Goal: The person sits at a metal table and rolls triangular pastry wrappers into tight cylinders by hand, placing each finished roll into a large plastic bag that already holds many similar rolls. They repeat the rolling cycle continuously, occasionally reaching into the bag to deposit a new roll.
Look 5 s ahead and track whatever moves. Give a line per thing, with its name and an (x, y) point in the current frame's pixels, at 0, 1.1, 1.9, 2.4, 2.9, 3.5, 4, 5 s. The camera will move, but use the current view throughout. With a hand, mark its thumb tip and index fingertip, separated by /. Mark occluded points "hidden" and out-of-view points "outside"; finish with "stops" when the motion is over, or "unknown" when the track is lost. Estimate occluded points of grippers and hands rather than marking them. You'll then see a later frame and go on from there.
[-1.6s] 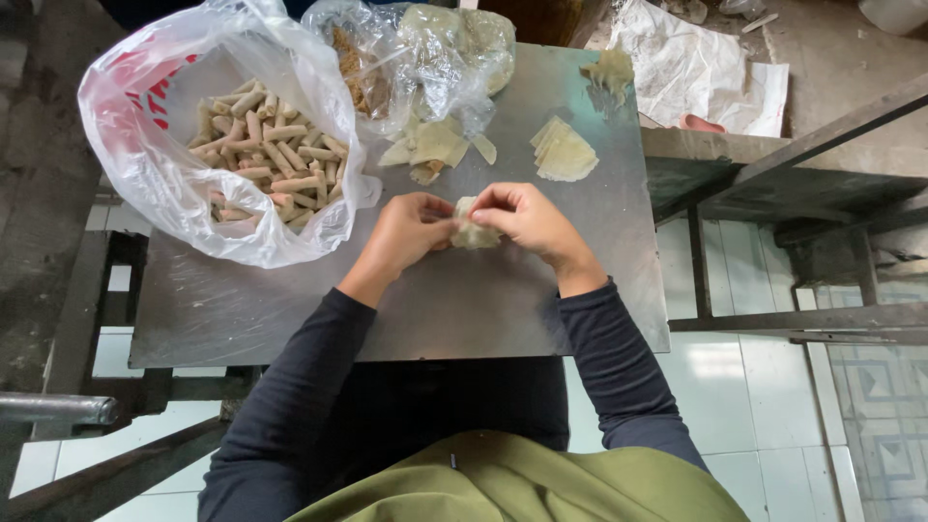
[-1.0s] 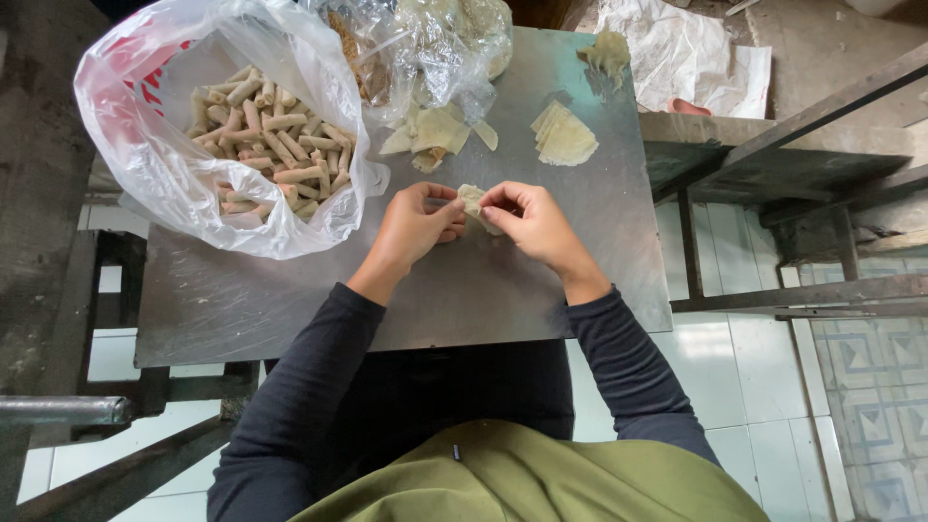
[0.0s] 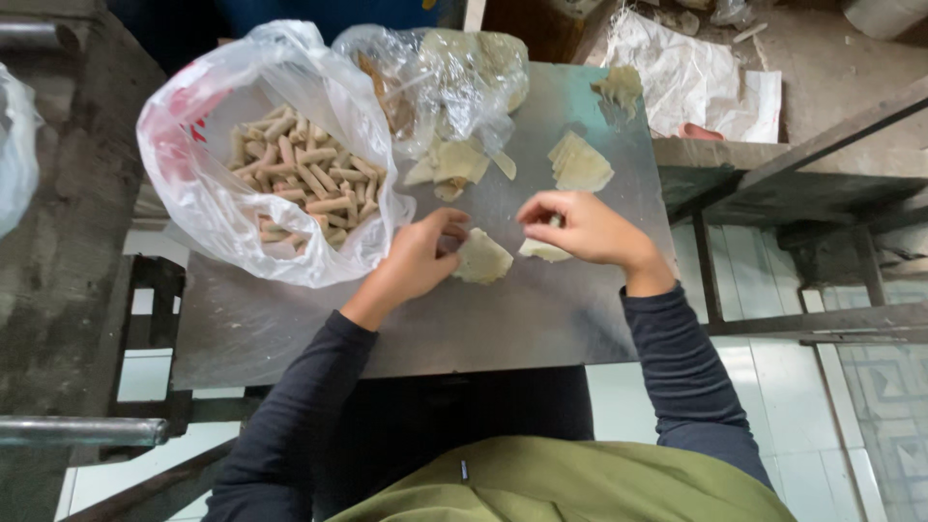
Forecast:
pale triangular pastry wrapper: (483, 258) (483, 258) (483, 258) (483, 258) (474, 277) (478, 276) (478, 274) (470, 268)
clear plastic spoon: hidden (384, 72) (428, 91) (498, 230) (498, 265) (516, 247) hidden hidden
left hand: (455, 255)/(463, 217) (362, 177)/(355, 165) (464, 263)/(449, 249) (446, 281)/(434, 259) (444, 276)/(434, 257) (458, 289)/(453, 278) (459, 302)/(461, 289) (456, 301)/(467, 289)
right hand: (530, 226)/(526, 216) (395, 55)/(400, 66) (465, 56)/(453, 69) (546, 205)/(533, 215) (535, 252)/(523, 254) (565, 236)/(560, 241) (440, 147)/(437, 122) (483, 303)/(478, 281)

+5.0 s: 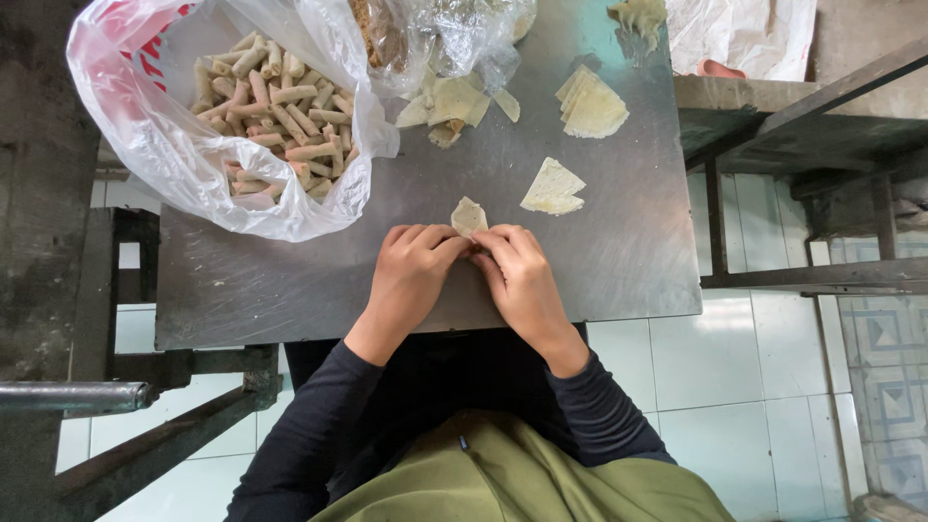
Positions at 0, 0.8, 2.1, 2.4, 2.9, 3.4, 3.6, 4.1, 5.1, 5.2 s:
pale triangular pastry wrapper: (468, 220) (468, 211) (463, 206) (461, 191) hidden hidden hidden hidden hidden hidden
torn pale pastry wrapper: (552, 188) (552, 188) (552, 188) (552, 188) (530, 171) (481, 201) stops
left hand: (454, 255)/(465, 243) (450, 239)/(451, 237) (447, 206)/(441, 203) (437, 153)/(427, 129) (425, 115)/(403, 114) (446, 212)/(444, 190) (465, 221)/(443, 214) (460, 217)/(447, 200) (467, 137)/(485, 137) (489, 151)/(494, 148)
right hand: (482, 257)/(477, 235) (479, 237)/(481, 224) (476, 202)/(480, 195) (467, 149)/(480, 142) (523, 178)/(527, 178) (405, 35)/(376, 20) (354, 59)/(339, 46) (353, 1)/outside (516, 121)/(496, 98) (503, 158)/(487, 136)

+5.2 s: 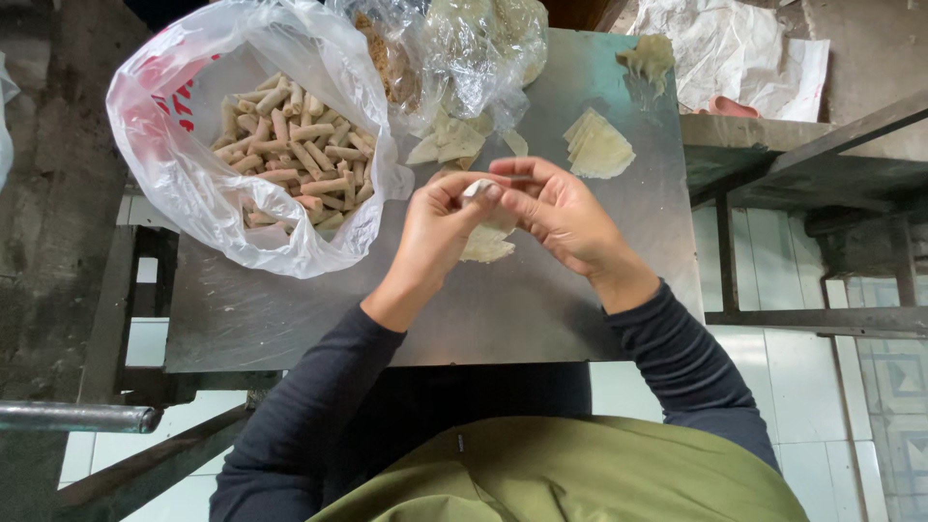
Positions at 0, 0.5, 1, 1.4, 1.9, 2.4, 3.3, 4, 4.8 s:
small pastry wrapper piece: (483, 199) (485, 232) hidden hidden hidden hidden hidden hidden hidden
left hand: (498, 186)/(503, 182) (471, 240)/(462, 227) (465, 235)/(447, 223) (441, 220)/(443, 214) (461, 239)/(447, 230) (462, 242)/(451, 233) (465, 240)/(457, 238) (477, 263)/(451, 256) (465, 255)/(457, 254)
right hand: (511, 194)/(496, 172) (501, 230)/(507, 224) (576, 167)/(573, 161) (677, 142)/(666, 107) (660, 129)/(636, 108) (506, 235)/(471, 217) (528, 218)/(493, 210) (373, 82)/(363, 57) outside

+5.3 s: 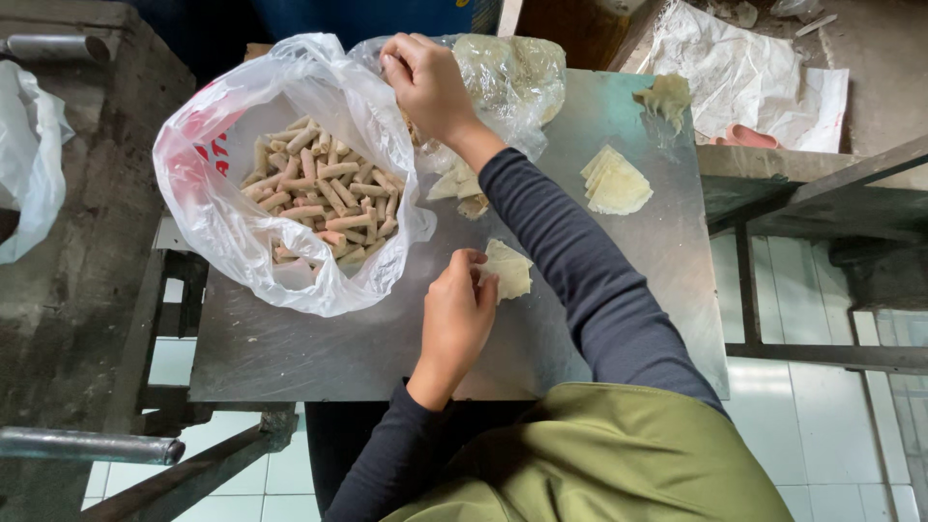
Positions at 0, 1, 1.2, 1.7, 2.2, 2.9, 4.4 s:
clear plastic spoon: hidden (522, 237) (521, 248) (523, 261) (447, 79) hidden hidden
left hand: (494, 276)/(479, 257) (476, 261)/(465, 245) (474, 263)/(461, 243) (470, 258)/(461, 242) (481, 267)/(475, 256) (495, 266)/(490, 265) (486, 271)/(484, 271)
right hand: (377, 48)/(380, 51) (565, 225)/(552, 224) (558, 243)/(546, 240) (570, 266)/(558, 266) (478, 99)/(465, 81) (525, 256)/(531, 248) (501, 262)/(504, 253)

